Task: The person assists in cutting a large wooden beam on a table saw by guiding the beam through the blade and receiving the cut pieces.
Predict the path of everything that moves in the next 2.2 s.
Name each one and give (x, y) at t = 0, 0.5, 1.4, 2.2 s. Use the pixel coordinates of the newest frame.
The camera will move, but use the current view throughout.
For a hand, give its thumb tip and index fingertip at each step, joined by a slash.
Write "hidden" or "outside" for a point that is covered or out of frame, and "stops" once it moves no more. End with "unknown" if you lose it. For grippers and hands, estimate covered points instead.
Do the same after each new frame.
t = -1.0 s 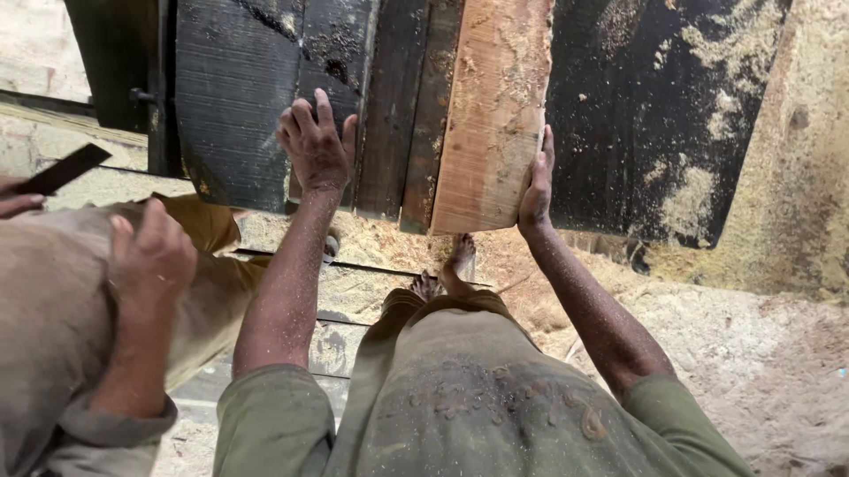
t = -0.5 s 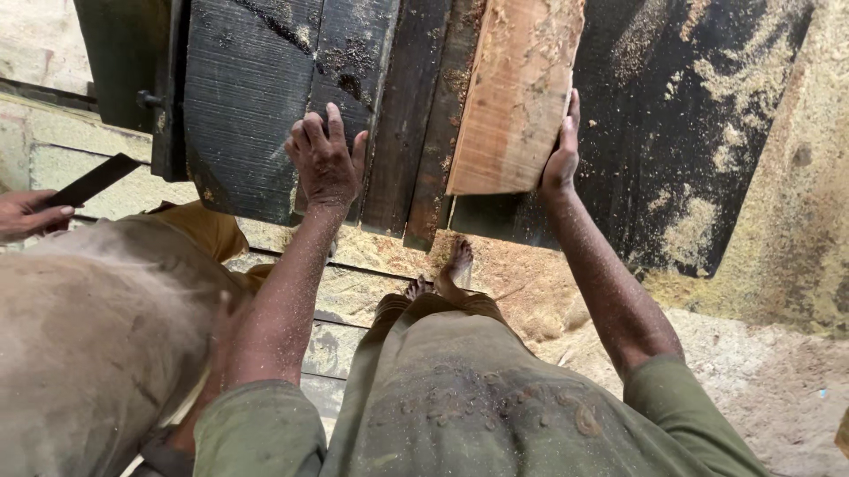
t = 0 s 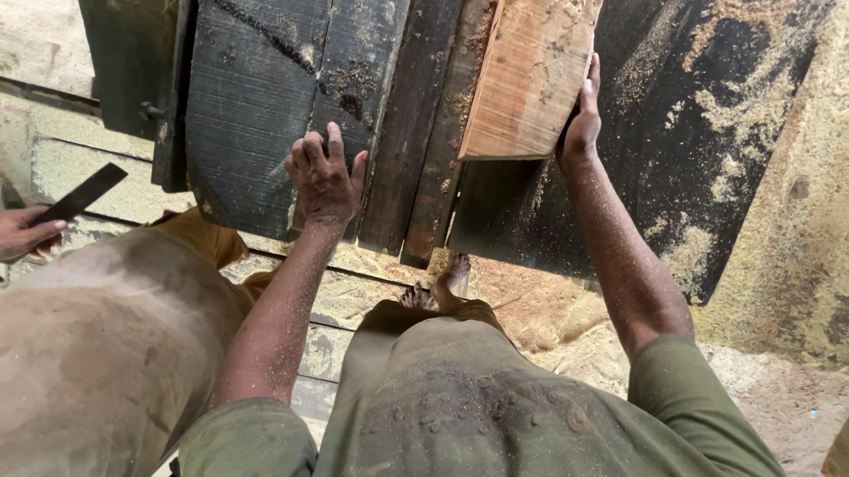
reddish wooden beam: (533, 72) (544, 33) hidden hidden
right hand: (592, 85)/(594, 59) (618, 9)/outside (607, 156)/(633, 124) (642, 119)/(701, 94)

